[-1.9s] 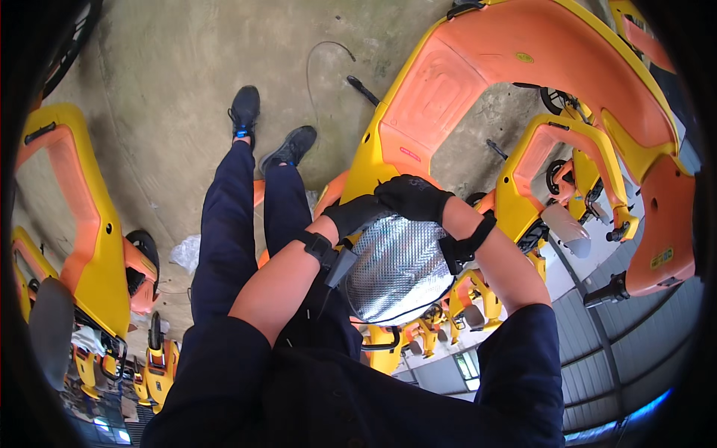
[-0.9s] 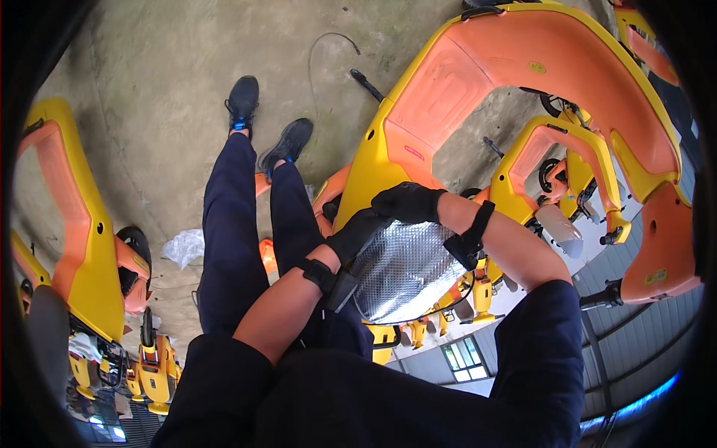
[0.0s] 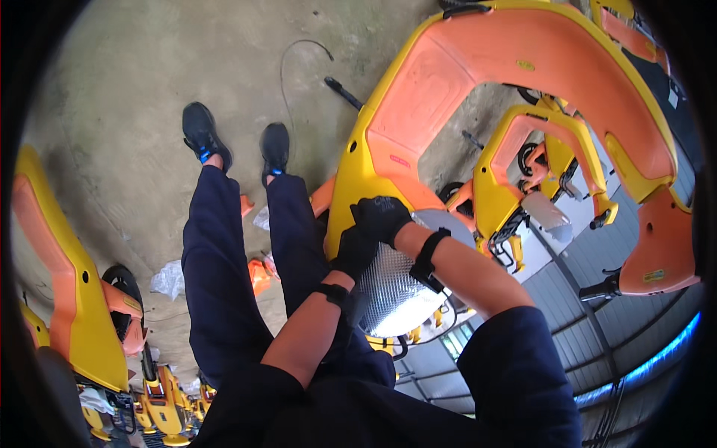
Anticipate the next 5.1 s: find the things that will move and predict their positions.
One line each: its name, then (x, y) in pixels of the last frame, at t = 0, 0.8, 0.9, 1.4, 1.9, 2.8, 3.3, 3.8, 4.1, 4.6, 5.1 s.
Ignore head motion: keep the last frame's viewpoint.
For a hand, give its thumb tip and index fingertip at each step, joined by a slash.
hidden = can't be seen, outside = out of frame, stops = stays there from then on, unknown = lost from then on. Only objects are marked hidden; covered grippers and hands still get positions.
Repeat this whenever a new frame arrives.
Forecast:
scooter seat with silver and grey cover: (403, 274) (397, 262) (390, 259) (373, 247) (376, 251) (399, 270) (396, 271) (410, 268) (403, 270) (402, 269) (408, 272)
left hand: (372, 230)/(366, 211) (391, 227)/(381, 203) (384, 221)/(371, 198) (401, 180)/(388, 158) (406, 181)/(394, 171) (433, 216)/(435, 195) (447, 210)/(438, 206) (437, 229)/(426, 224) (423, 232)/(416, 227) (426, 229)/(425, 231) (418, 231)/(411, 241)
right hand: (351, 212)/(362, 212) (440, 260)/(432, 249) (432, 249)/(422, 238) (424, 251)/(407, 245) (410, 247)/(398, 240) (416, 291)/(395, 281) (426, 280)/(421, 265) (414, 255)/(410, 252) (422, 245)/(419, 238) (411, 247)/(404, 244) (408, 278)/(418, 265)

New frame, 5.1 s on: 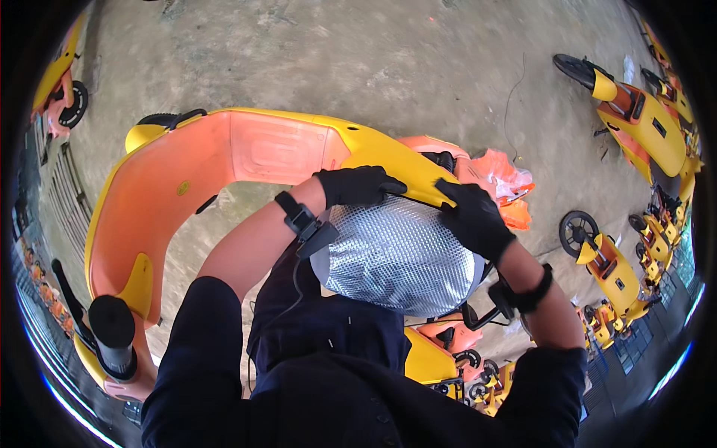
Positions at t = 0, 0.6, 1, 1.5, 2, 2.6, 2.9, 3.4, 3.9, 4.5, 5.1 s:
scooter seat with silver and grey cover: (398, 255) (405, 258) (398, 257) (389, 256) (386, 253) (396, 251) (395, 254) (395, 250) (373, 277) (380, 285) (377, 283)
left hand: (382, 197)/(404, 193) (398, 210)/(401, 200) (373, 215)/(378, 202) (388, 195)/(394, 193) (388, 198)/(394, 193) (392, 192)/(397, 187) (390, 185)/(395, 180) (345, 219)/(338, 196) (323, 218)/(331, 201) (318, 202)/(338, 189) (360, 188)/(367, 182)
right hand: (447, 216)/(445, 186) (422, 201)/(418, 185) (405, 208)/(406, 206) (410, 200)/(411, 198) (413, 204)/(411, 196) (401, 193)/(405, 183) (385, 188)/(383, 167) (376, 185)/(370, 176) (353, 200)/(346, 196) (369, 187)/(360, 188) (357, 194)/(350, 182)

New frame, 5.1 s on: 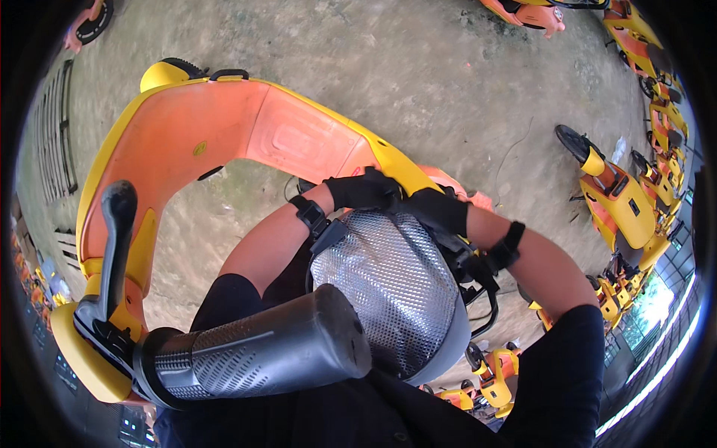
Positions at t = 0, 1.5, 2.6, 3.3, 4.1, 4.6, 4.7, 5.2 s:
scooter seat with silver and grey cover: (392, 289) (404, 261) stops
left hand: (391, 202)/(396, 198) (387, 196)/(372, 204) (374, 200)/(380, 201) (384, 197)/(379, 196) (369, 202)/(376, 200) (378, 194)/(377, 192) (383, 196)/(386, 194) (389, 198)/(397, 193)
right hand: (397, 207)/(389, 195) (390, 193)/(392, 189) (388, 193)/(391, 194) (387, 187)/(393, 189) (388, 197)/(388, 193) (396, 195)/(395, 192) (398, 191)/(397, 191) (398, 186)/(399, 190)

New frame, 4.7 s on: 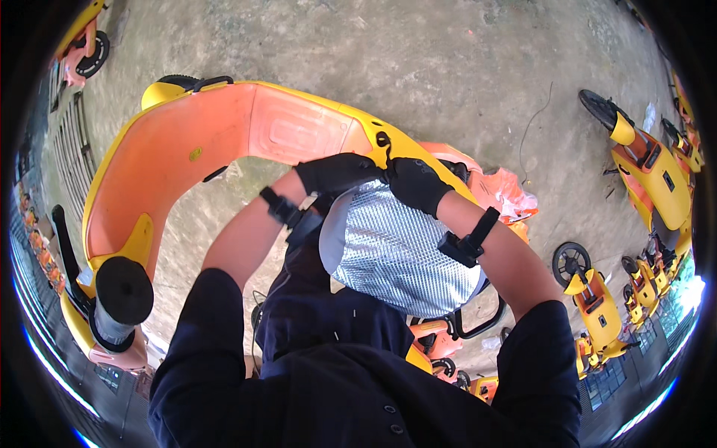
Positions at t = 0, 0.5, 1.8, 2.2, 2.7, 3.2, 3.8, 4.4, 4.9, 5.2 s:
left hand: (371, 180)/(375, 178) (375, 182)/(385, 175) (381, 180)/(382, 176) (381, 174)/(375, 178) (388, 174)/(390, 176) (396, 163)/(399, 160) (349, 210)/(351, 193) (339, 203)/(352, 197) (317, 209)/(332, 200) (294, 200)/(310, 191)
right hand: (386, 174)/(388, 174) (381, 168)/(387, 172) (381, 168)/(387, 168) (386, 169)/(391, 173) (391, 164)/(391, 161) (394, 164)/(392, 157) (397, 208)/(394, 187) (595, 166)/(586, 164) (589, 257)/(585, 248) (619, 305)/(626, 280)

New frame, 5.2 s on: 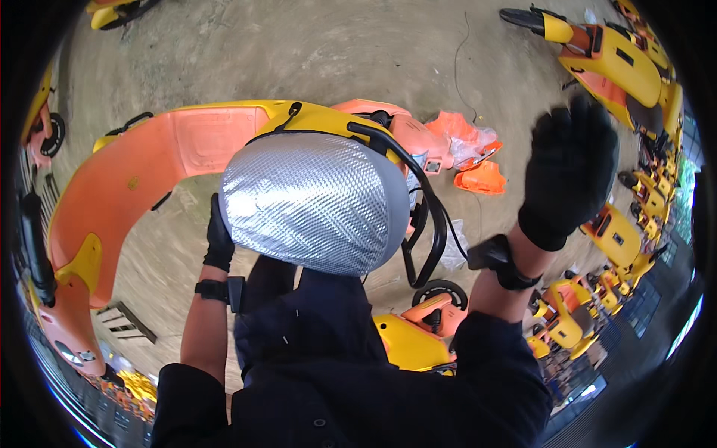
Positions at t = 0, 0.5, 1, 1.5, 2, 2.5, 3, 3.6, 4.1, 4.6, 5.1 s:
scooter seat with silver and grey cover: (314, 203) (314, 203) (317, 195) (307, 220) (174, 302) (161, 294) (174, 248) (145, 284) (173, 274) (291, 205) (341, 181)
left hand: (214, 197)/(231, 187) (241, 211)/(265, 211) (253, 193)/(272, 185) (240, 200)/(276, 184) (190, 257)/(195, 235) (171, 299)/(123, 268) (165, 316)/(123, 275) (201, 312)/(137, 288) (225, 293)/(167, 286) (277, 225)/(307, 217) (296, 192)/(314, 173)
right hand: (612, 156)/(597, 109) (376, 304)/(372, 301) (373, 247)/(408, 217) (406, 287)/(398, 263) (230, 326)/(229, 313) (253, 188)/(261, 157) (258, 167)/(261, 159) (214, 261)/(217, 256) (186, 212)/(216, 158) (372, 212)/(365, 202) (432, 226)/(434, 192)

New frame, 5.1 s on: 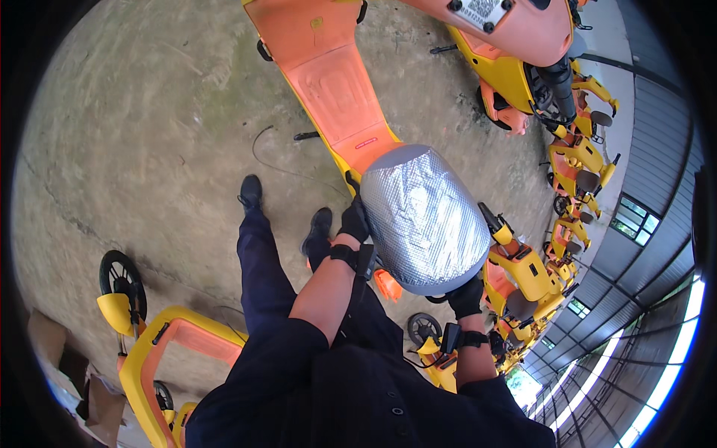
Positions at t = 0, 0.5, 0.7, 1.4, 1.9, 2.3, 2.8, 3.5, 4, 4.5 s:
scooter seat with silver and grey cover: (425, 220) (425, 221) (416, 217) (424, 221) (423, 222) (419, 217) (415, 221) (403, 181) (365, 133) (389, 140)
left hand: (354, 191)/(371, 193) (360, 182)/(366, 193) (344, 181)/(353, 184) (361, 191)/(358, 189) (363, 192)/(357, 190) (352, 207)/(368, 208) (362, 216)/(361, 207) (352, 219)/(351, 202) (340, 195)/(330, 174) (355, 198)/(354, 193)
right hand: (446, 277)/(457, 262) (462, 275)/(459, 267) (469, 267)/(457, 259) (464, 274)/(463, 263) (470, 274)/(467, 262) (474, 273)/(464, 259) (461, 276)/(462, 263) (455, 208)/(441, 200) (424, 210)/(421, 205) (437, 151)/(430, 147)

